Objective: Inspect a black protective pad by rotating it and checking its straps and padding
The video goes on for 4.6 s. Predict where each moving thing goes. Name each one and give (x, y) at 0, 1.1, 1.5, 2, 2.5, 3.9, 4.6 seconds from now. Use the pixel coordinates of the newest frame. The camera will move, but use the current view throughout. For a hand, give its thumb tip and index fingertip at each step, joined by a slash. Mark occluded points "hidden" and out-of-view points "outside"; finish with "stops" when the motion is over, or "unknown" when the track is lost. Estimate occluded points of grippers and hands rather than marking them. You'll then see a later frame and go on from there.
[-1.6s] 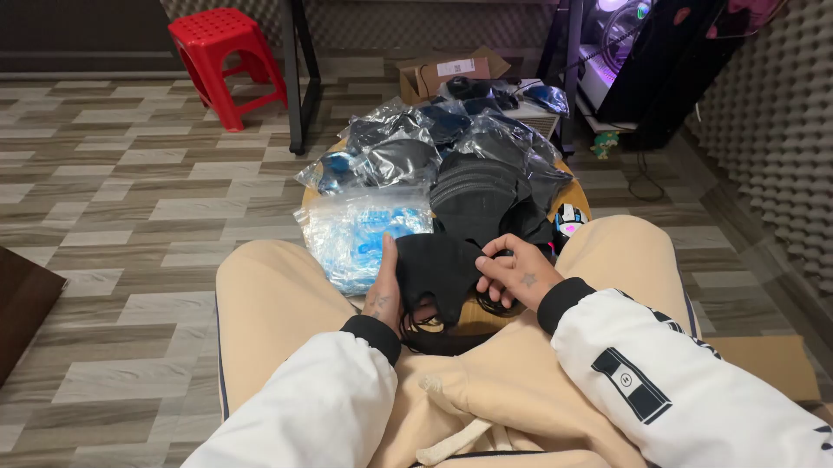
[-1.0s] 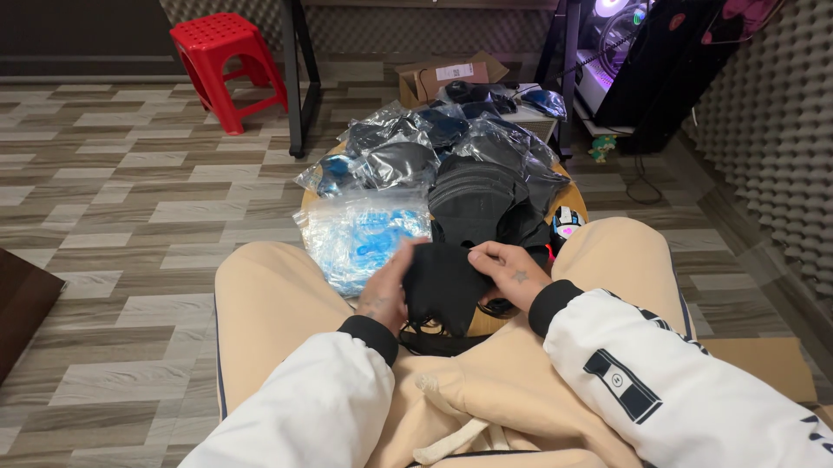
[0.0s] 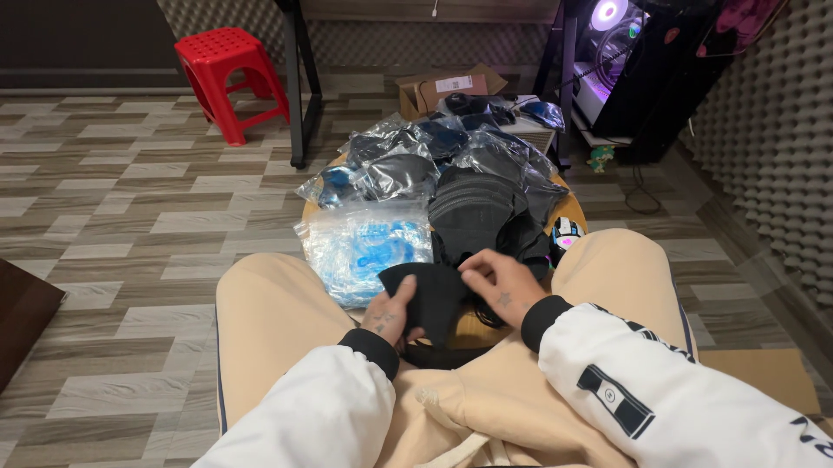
black face mask: hidden (474, 233) (478, 232) (498, 240) (440, 288) hidden hidden
left hand: (421, 272)/(406, 290) (406, 277)/(393, 295) (405, 277)/(394, 295) (393, 272)/(382, 292) (421, 264)/(418, 280) (393, 251)/(420, 246) (401, 276)/(389, 290)
right hand: (466, 274)/(462, 270) (486, 262)/(486, 244) (494, 247)/(490, 241) (542, 227)/(537, 218) (475, 272)/(477, 273) (457, 269)/(453, 286) (481, 248)/(477, 245)

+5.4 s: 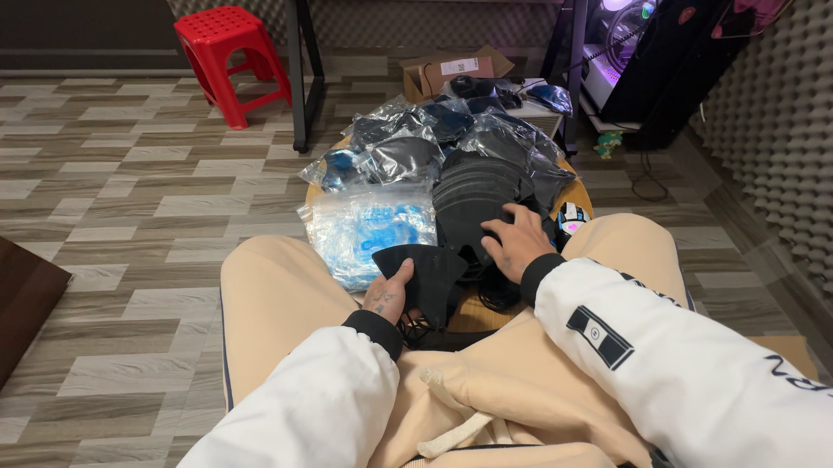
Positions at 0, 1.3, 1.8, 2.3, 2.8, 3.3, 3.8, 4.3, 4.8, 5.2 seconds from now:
stack of black face masks: (426, 277) (423, 275) (442, 285) (445, 281) (449, 279) (437, 275) (435, 275) (432, 272) (422, 267) (435, 279)
black face mask: (476, 218) (444, 274) hidden hidden hidden hidden hidden hidden hidden hidden
black face mask: hidden hidden hidden hidden hidden (478, 213) (476, 215) (489, 217) (452, 268) (445, 276)
left hand: (411, 257)/(393, 274) (412, 265)/(417, 268) (413, 217)/(417, 253) (395, 233)/(422, 224) (435, 227)/(438, 245) (420, 256)/(411, 272) (419, 257)/(407, 272) (413, 255)/(401, 270) (410, 251)/(401, 270) (416, 267)/(413, 271)
right hand: (485, 238)/(487, 226) (479, 258)/(475, 255) (474, 264)/(475, 263) (475, 255)/(468, 265) (470, 252)/(463, 263) (498, 244)/(489, 241) (500, 225)/(499, 218) (526, 206)/(523, 199) (490, 254)/(486, 251) (481, 261)/(484, 261)

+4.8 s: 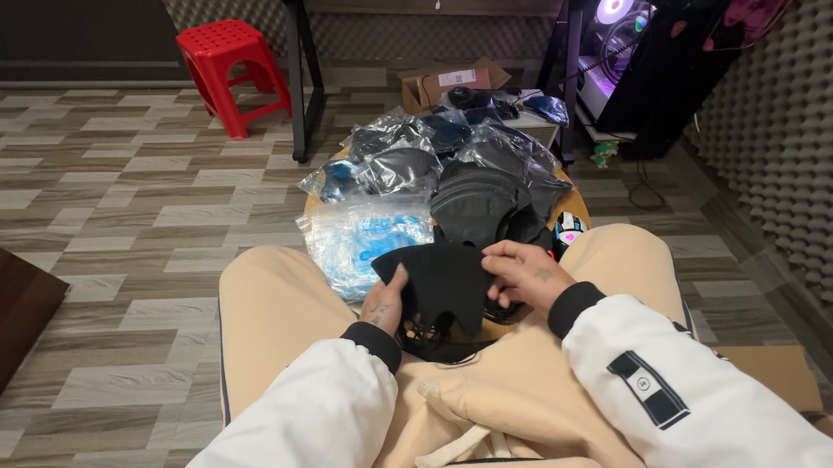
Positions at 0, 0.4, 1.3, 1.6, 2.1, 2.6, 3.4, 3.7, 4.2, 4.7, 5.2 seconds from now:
stack of black face masks: (419, 277) (432, 288) (445, 288) (448, 291) (445, 288) (435, 284) (433, 287) (433, 287) (425, 286) (431, 288) (439, 289)
black face mask: hidden hidden hidden hidden hidden hidden (474, 222) (476, 223) (503, 237) (441, 285) hidden
left hand: (407, 261)/(399, 279) (413, 276)/(410, 281) (391, 243)/(415, 235) (403, 247)/(422, 242) (442, 262)/(444, 278) (418, 263)/(405, 278) (419, 265)/(402, 281) (412, 268)/(394, 282) (398, 273)/(380, 286) (424, 265)/(418, 268) (429, 242)/(419, 271)
right hand: (486, 264)/(482, 261) (478, 271)/(480, 271) (474, 261)/(467, 270) (465, 261)/(461, 277) (461, 258)/(460, 272) (482, 246)/(481, 236) (484, 254)/(483, 242) (504, 233)/(507, 227) (547, 235)/(543, 229) (482, 275)/(479, 273) (479, 274)/(475, 279)

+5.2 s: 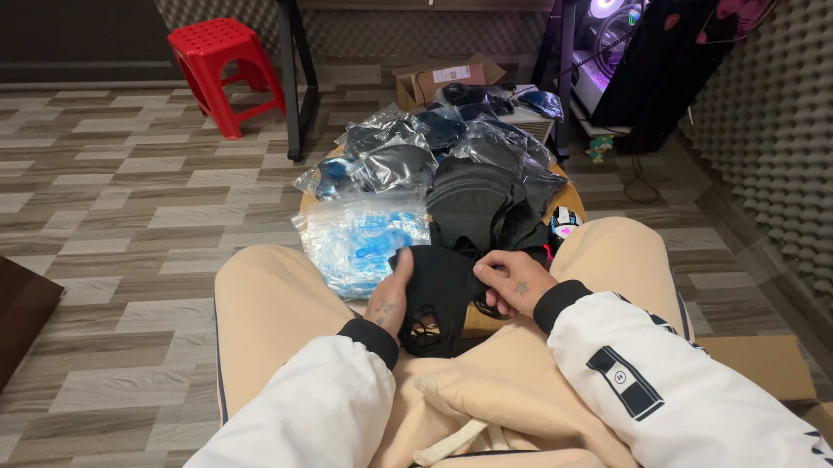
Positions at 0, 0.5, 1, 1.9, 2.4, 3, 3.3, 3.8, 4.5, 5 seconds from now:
stack of black face masks: (437, 285) (438, 279) (437, 288) (429, 279) (428, 281) (428, 280) (418, 276) (414, 272) (433, 282) (437, 279)
black face mask: hidden hidden hidden hidden (469, 216) (466, 231) (493, 234) (451, 276) hidden hidden
left hand: (426, 238)/(417, 267) (383, 240)/(410, 230) (394, 239)/(423, 236) (409, 263)/(393, 274) (414, 260)/(391, 272) (415, 260)/(397, 268) (399, 258)/(385, 266) (411, 254)/(404, 262) (403, 229)/(412, 255) (419, 232)/(420, 243)
right hand: (477, 270)/(473, 275) (472, 262)/(464, 271) (459, 264)/(455, 282) (477, 231)/(478, 226) (473, 253)/(480, 237) (488, 237)/(490, 234) (520, 225)/(519, 208) (482, 256)/(476, 248) (469, 258)/(475, 259) (460, 260)/(457, 265)

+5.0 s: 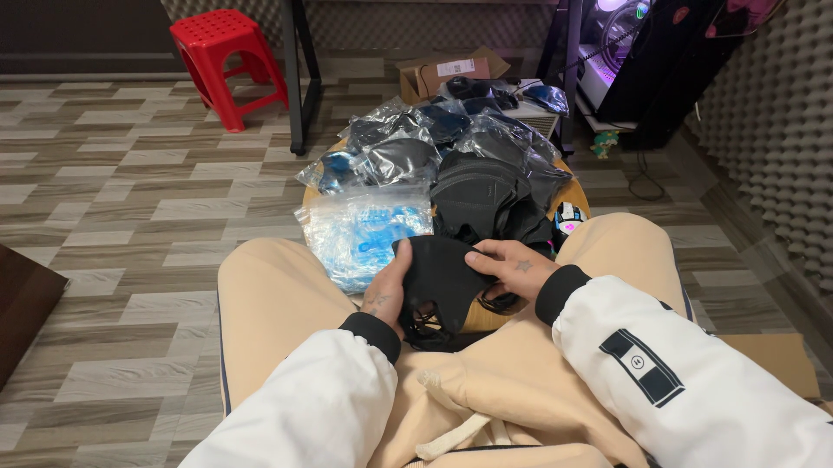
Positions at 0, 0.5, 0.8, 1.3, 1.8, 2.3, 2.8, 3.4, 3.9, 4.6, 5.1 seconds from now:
black face mask: hidden hidden hidden hidden (470, 215) (470, 222) (487, 230) (439, 273) hidden hidden hidden
left hand: (423, 228)/(424, 239) (398, 238)/(418, 231) (418, 232)/(429, 246) (411, 258)/(399, 272) (405, 259)/(389, 273) (395, 264)/(382, 276) (402, 256)/(388, 266) (401, 252)/(392, 257) (428, 257)/(424, 255) (404, 223)/(425, 222) (400, 225)/(435, 224)
right hand: (463, 256)/(460, 262) (461, 257)/(458, 268) (465, 253)/(465, 261) (482, 231)/(480, 220) (479, 251)/(478, 229) (489, 242)/(484, 231) (518, 221)/(520, 203) (474, 259)/(470, 251) (473, 254)/(481, 258) (468, 255)/(468, 267) (462, 254)/(461, 274)

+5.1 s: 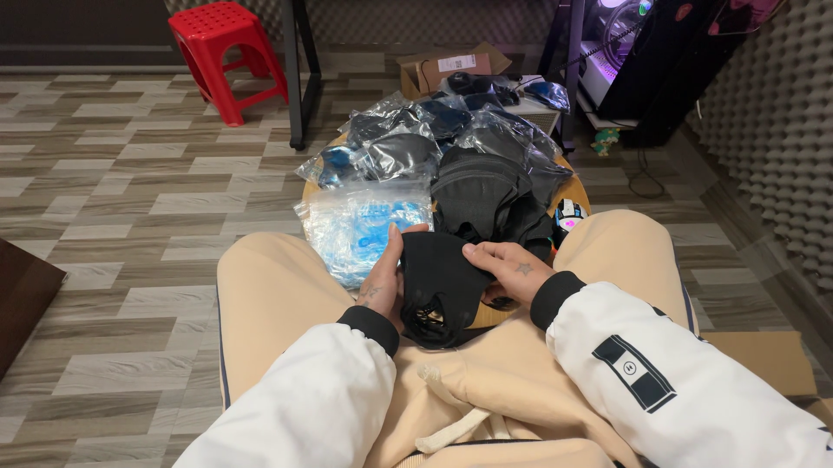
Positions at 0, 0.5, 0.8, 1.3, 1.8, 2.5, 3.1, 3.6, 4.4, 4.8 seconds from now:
stack of black face masks: (440, 276) (444, 274) (432, 270) (431, 268) (430, 268) (426, 265) (423, 267) (437, 273) stops
black face mask: hidden hidden hidden (472, 200) (472, 209) (488, 214) (441, 266) (443, 269) hidden hidden
left hand: (402, 219)/(437, 218) (437, 245)/(430, 265) (403, 250)/(390, 265) (407, 251)/(390, 265) (418, 246)/(398, 259) (392, 258)/(378, 268) (404, 248)/(400, 255) (423, 252)/(419, 254) (407, 210)/(427, 220) (400, 219)/(426, 209)
right hand: (463, 249)/(462, 270) (458, 245)/(460, 260) (479, 231)/(475, 226) (480, 245)/(476, 219) (481, 244)/(484, 233) (526, 210)/(523, 200) (476, 250)/(472, 245) (474, 250)/(480, 251) (474, 248)/(467, 260) (466, 248)/(459, 266)

